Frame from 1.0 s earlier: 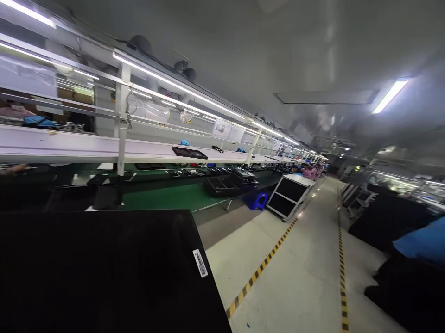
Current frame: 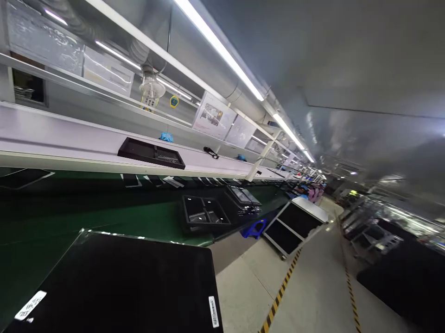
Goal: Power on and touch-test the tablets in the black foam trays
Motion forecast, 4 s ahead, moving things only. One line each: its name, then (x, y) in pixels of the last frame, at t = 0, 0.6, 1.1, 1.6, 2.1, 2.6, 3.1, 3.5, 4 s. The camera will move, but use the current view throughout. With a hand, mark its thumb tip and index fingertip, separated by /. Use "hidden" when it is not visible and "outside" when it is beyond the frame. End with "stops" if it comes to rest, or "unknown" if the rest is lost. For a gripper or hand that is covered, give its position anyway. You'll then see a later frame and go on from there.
stack of black tablets: hidden hidden (149, 225) (146, 229) (146, 223) (146, 220) (147, 214) (145, 217) (144, 219)

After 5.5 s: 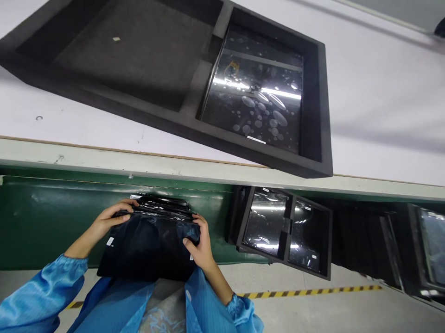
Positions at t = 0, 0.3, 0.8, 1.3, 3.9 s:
stack of black tablets: (149, 240) (149, 242) (151, 242) (148, 242) (106, 245)
left hand: (128, 215)/(130, 213) (129, 215)/(130, 213) (130, 214)/(130, 213) (127, 213)/(128, 213) (148, 237)/(152, 218)
right hand: (187, 239)/(193, 222) (187, 238)/(193, 222) (206, 223)/(195, 218) (197, 221)/(184, 225) (208, 262)/(203, 249)

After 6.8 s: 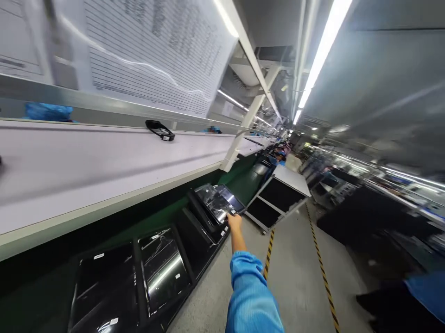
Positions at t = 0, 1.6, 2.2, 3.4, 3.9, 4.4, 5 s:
black tablet with glossy film: (221, 204) (194, 201) stops

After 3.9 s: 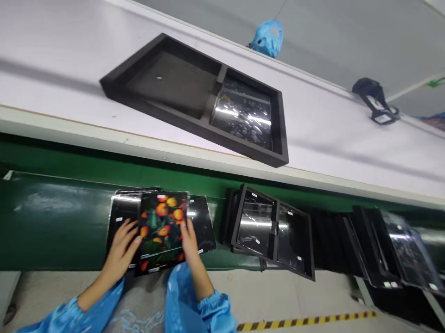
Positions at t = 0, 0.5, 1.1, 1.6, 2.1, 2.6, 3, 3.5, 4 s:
stack of black tablets: (125, 220) (134, 231) stops
tablet with orange-fruit wallpaper: (163, 231) (208, 254) (198, 238) (197, 234) (197, 234) (197, 236) (197, 235) (197, 236) (195, 232)
left hand: (141, 240)/(141, 233) (154, 201)/(152, 193) (158, 198)/(158, 192) stops
right hand: (183, 223)/(182, 215) (229, 248)/(225, 243) (199, 225)/(200, 218) (148, 233)/(156, 219) (161, 230)/(161, 224) (194, 247)/(195, 236) (184, 241)/(185, 229) (194, 237)/(197, 228) (183, 233)/(185, 223)

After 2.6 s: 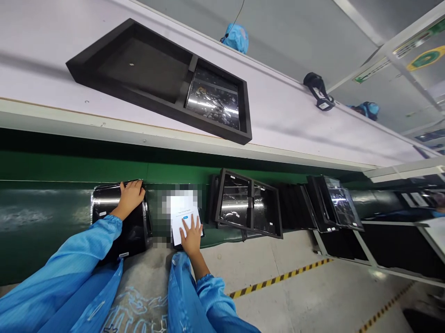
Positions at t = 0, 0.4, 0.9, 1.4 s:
right hand: (183, 229)/(184, 220) (174, 225)/(173, 215) (183, 220)/(185, 212) (172, 218)/(173, 209)

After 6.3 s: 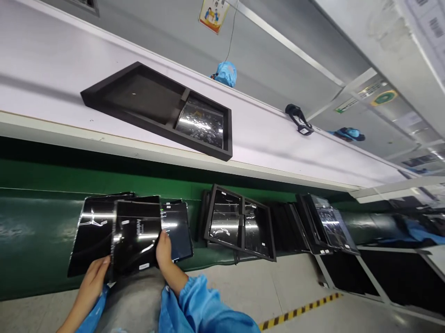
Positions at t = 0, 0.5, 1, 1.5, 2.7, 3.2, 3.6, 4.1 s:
stack of black tablets: (94, 233) (106, 231) (104, 227) (104, 227) (101, 217) (75, 192) stops
black tablet with Android logo: (137, 237) (180, 232) (180, 231) (180, 229) (180, 226) (179, 226) (179, 226) hidden
tablet with fox wallpaper: (94, 233) (104, 231) (104, 227) (104, 227) (104, 229) (107, 230) (121, 233) (182, 229)
left hand: (106, 259)/(116, 260) (122, 218)/(124, 216) (152, 208)/(154, 205) (156, 208)/(156, 205) (131, 200)/(131, 192) (90, 215)/(89, 207) (93, 252)/(98, 256) (156, 244)/(162, 239)

